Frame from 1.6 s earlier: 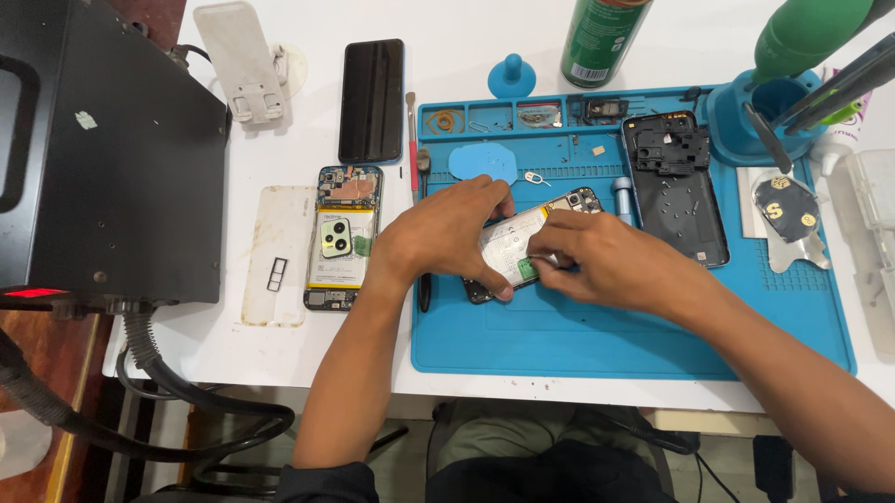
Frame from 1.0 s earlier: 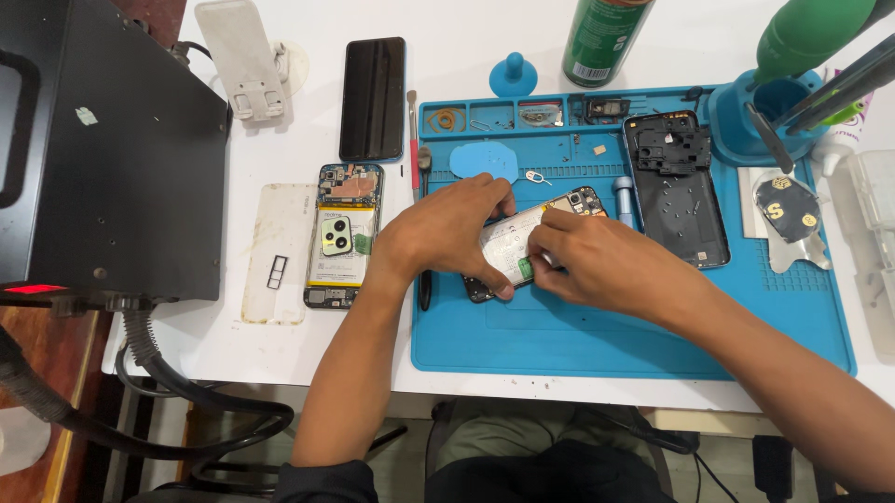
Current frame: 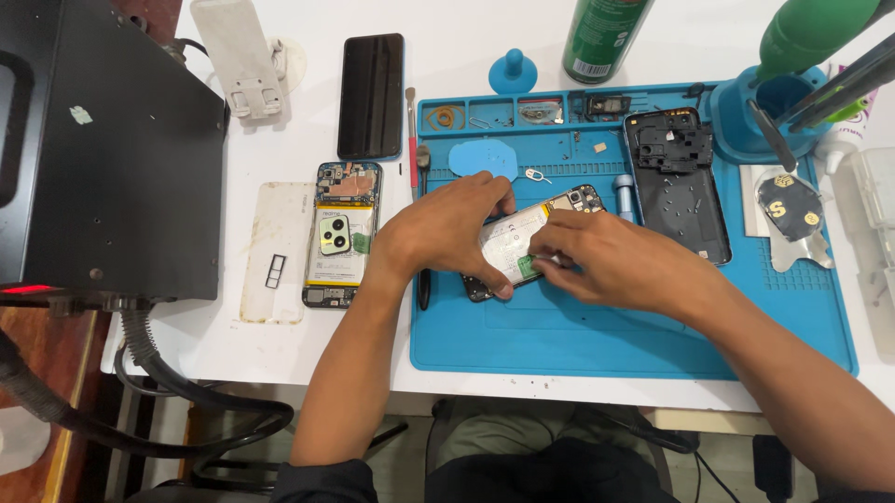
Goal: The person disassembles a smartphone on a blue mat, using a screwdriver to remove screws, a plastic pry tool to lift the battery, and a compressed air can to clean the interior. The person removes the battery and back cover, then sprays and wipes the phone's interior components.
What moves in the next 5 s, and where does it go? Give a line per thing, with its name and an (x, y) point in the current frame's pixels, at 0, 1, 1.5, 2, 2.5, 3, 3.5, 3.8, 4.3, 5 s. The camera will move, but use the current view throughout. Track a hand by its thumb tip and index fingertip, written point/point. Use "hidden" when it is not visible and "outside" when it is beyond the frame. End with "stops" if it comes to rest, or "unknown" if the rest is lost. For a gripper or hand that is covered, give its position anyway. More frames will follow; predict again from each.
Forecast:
silver battery with yellow edges: (516, 246) (516, 245) (515, 245) (518, 247) (515, 247) (515, 246) (516, 248) (517, 246) (521, 243) (535, 245)
left hand: (502, 299)/(501, 213) (504, 299)/(503, 213) (501, 298)/(501, 214) (502, 298)/(503, 214) (499, 298)/(504, 211) (510, 263)/(501, 214) (508, 261)/(503, 214) (510, 267)/(504, 212) (519, 292)/(504, 214) (530, 268)/(519, 255)
right hand: (543, 269)/(543, 255) (539, 279)/(547, 256) (535, 270)/(536, 256) (539, 290)/(532, 251) (559, 285)/(534, 268) (534, 290)/(517, 260) (551, 286)/(528, 276) (553, 288)/(525, 268) (553, 273)/(531, 262) (564, 278)/(556, 261)

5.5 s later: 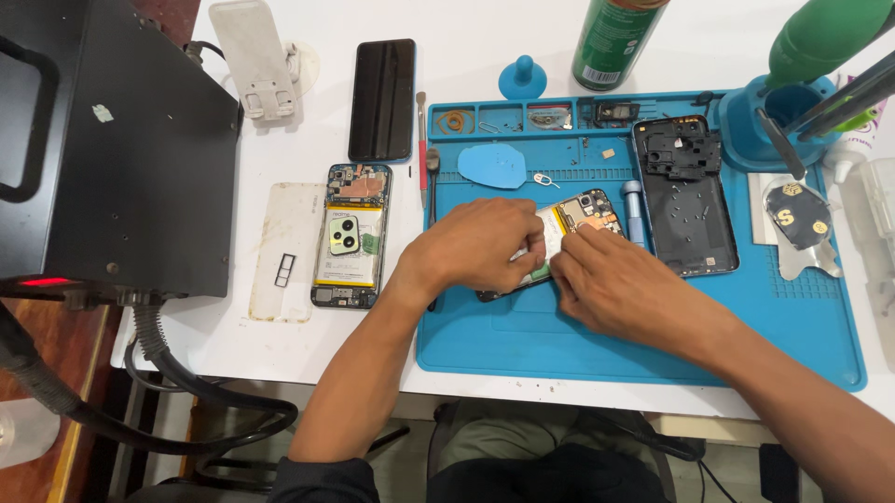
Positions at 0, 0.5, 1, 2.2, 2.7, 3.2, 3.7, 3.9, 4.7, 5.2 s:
opened smartphone chassis: (548, 245) (545, 244) (547, 243) (544, 245) (542, 249) (547, 242) (540, 237) (543, 213) (567, 200) (567, 211)
silver battery with yellow edges: (545, 242) (539, 246) (540, 247) (541, 246) (540, 250) (536, 247) (526, 234) (536, 205) (564, 170) (568, 182)
left hand: (531, 262)/(526, 254) (533, 262)/(527, 257) (535, 260)/(526, 250) (534, 259)/(522, 255) (533, 265)/(524, 258) (531, 247)/(517, 228) (548, 288)/(544, 272) (539, 231)/(541, 215) (548, 196)/(565, 174) (543, 211)/(566, 177)
right hand: (567, 288)/(565, 265) (568, 278)/(561, 260) (567, 275)/(573, 259) (583, 278)/(571, 261) (567, 293)/(567, 266) (582, 279)/(567, 269) (577, 273)/(567, 257) (558, 268)/(558, 249) (556, 220)/(574, 211) (557, 228)/(560, 227)

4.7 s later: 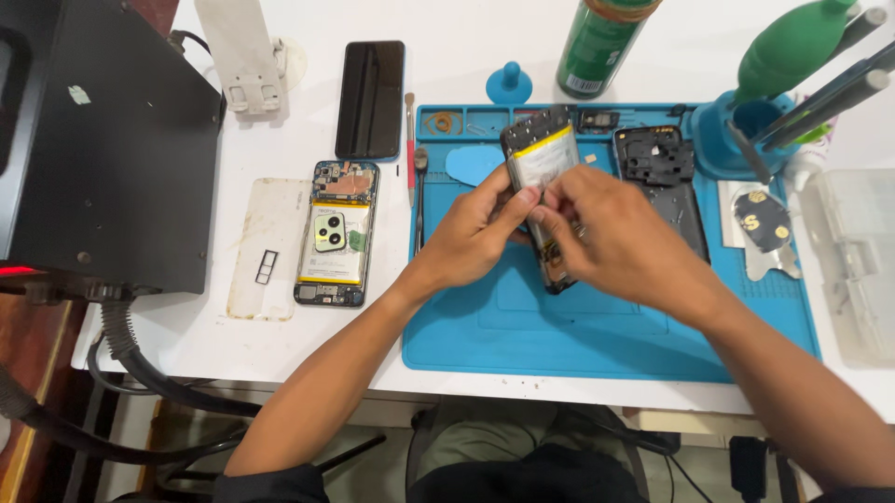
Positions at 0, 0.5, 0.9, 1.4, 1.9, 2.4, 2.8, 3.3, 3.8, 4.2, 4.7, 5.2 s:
opened smartphone chassis: (550, 200) (549, 210) (549, 211) (543, 213) (544, 222) (537, 269) stops
silver battery with yellow edges: (547, 170) (551, 183) (550, 182) (541, 184) (546, 196) (537, 240) (539, 235) (533, 240) (537, 242) stops
left hand: (531, 195)/(548, 175) (526, 210)/(549, 179) (528, 215)/(549, 175) (521, 199)/(541, 183) (529, 215)/(540, 178) (535, 235)/(552, 170) (540, 225)/(552, 165) (533, 219)/(544, 157) (536, 217)/(547, 155) (534, 217)/(544, 154) (536, 221)/(546, 155) (536, 224)/(548, 156)
right hand: (539, 218)/(556, 210) (539, 226)/(542, 225) (545, 225)/(546, 225) (535, 235)/(541, 225) (527, 246)/(534, 249) (527, 258)/(554, 280) (518, 260)/(549, 264) (518, 249)/(506, 250) (524, 244)/(560, 273) stops

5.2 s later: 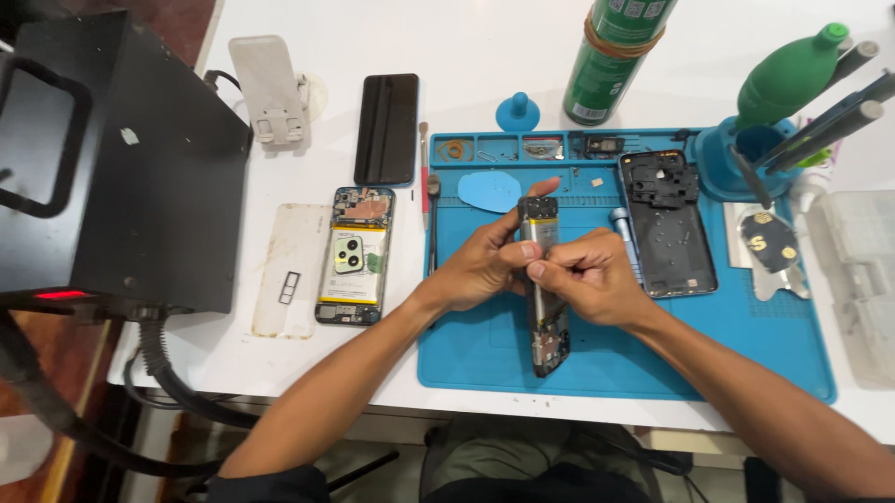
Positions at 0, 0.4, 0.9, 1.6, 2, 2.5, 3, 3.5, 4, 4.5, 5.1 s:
opened smartphone chassis: (543, 285) (541, 286) (543, 284) (541, 281) (545, 285) (538, 297) (537, 297) (540, 301) (546, 263) (546, 257) (558, 245)
silver battery with yellow edges: (543, 268) (542, 267) (544, 267) (543, 264) (544, 269) (539, 279) (537, 279) (540, 283) (543, 246) (544, 242) (556, 223)
left hand: (539, 249)/(551, 183) (537, 244)/(549, 182) (526, 230)/(551, 189) (539, 230)/(524, 180) (543, 247)/(548, 187) (536, 261)/(553, 197) (538, 259)/(552, 203) (539, 261)/(553, 204) (532, 231)/(528, 170) (530, 239)/(524, 164) (496, 203)/(484, 154)
right hand: (532, 273)/(566, 298) (538, 266)/(559, 299) (537, 268)/(557, 289) (520, 300)/(544, 274) (541, 275)/(533, 289) (536, 281)/(557, 312) (539, 278)/(564, 313) (545, 279)/(571, 313) (549, 245)/(561, 237) (527, 268)/(543, 227) (554, 230)/(558, 235)

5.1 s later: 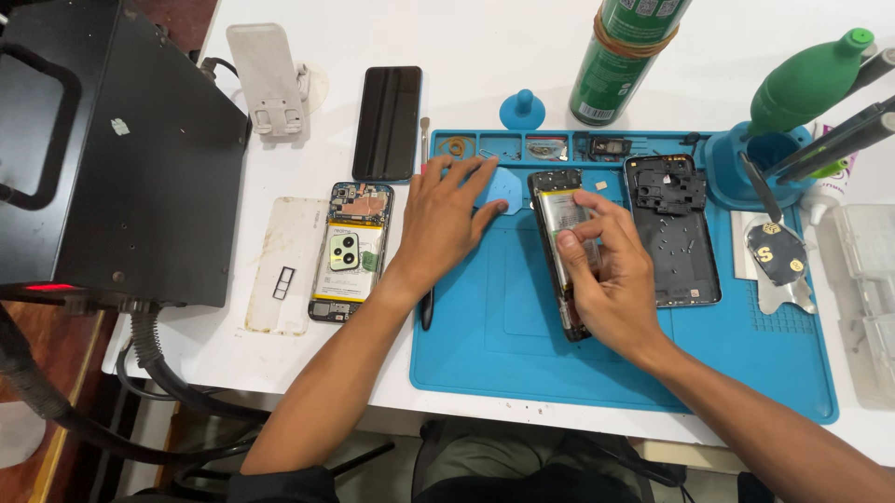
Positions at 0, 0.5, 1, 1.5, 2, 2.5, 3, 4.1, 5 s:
silver battery with yellow edges: (568, 232) (578, 232) (577, 236) stops
light blue plastic pry card: (499, 191) (504, 199) (515, 217) (530, 219) (534, 227) (536, 229) (536, 232) (550, 229) (548, 223)
left hand: (506, 208)/(495, 158) (514, 190)/(513, 182) (529, 208)/(518, 202) (542, 220)/(518, 213) (526, 202)/(518, 215) (532, 205)/(517, 219) (521, 211)/(524, 226) (534, 213)/(536, 226) (545, 208)/(530, 224)
right hand: (566, 239)/(569, 243) (556, 245)/(566, 248) (549, 251)/(563, 249) (547, 258)/(557, 252) (558, 250)/(570, 250) (560, 248)/(571, 249) (560, 248)/(576, 244) (550, 248)/(573, 201) (547, 247)/(563, 200)

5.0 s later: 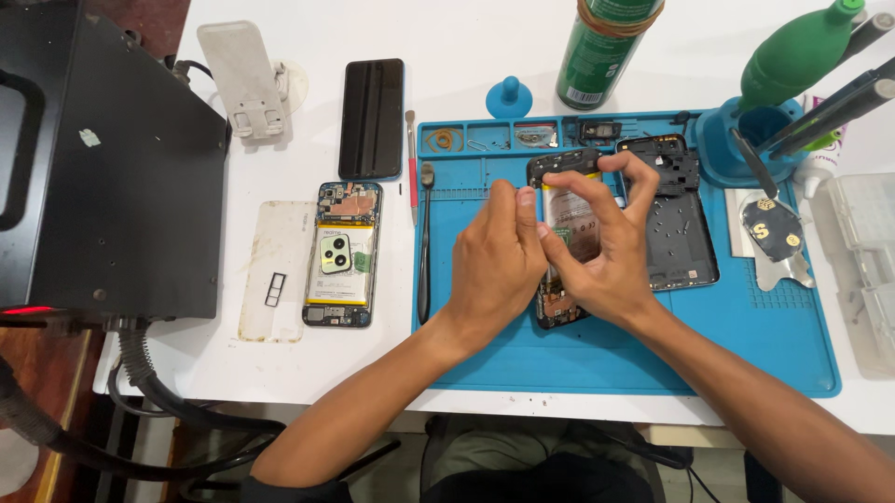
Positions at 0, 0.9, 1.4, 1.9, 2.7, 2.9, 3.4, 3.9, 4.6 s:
opened smartphone chassis: (565, 239) (564, 243) (568, 251) (573, 248) (561, 262) (560, 261) (555, 258) stops
silver battery with yellow edges: (573, 226) (576, 232) (574, 234) (578, 236) (572, 247) (573, 246) (565, 245) (565, 239) (570, 240)
light blue plastic pry card: (537, 212) (540, 227) (531, 238) (464, 221) stops
left hand: (533, 196)/(520, 213) (527, 202)/(521, 224) (523, 195)/(496, 223) (482, 182)/(458, 164) (569, 294)/(555, 153) (570, 295)/(561, 151) (562, 285)/(549, 150) (563, 282)/(542, 146) (559, 283)/(534, 147)
right hand: (539, 236)/(552, 187) (536, 243)/(557, 192) (542, 237)/(558, 188) (559, 218)/(573, 187) (559, 251)/(569, 205) (558, 252)/(570, 204) (554, 243)/(577, 172) (561, 240)/(560, 170) (566, 237)/(558, 167)

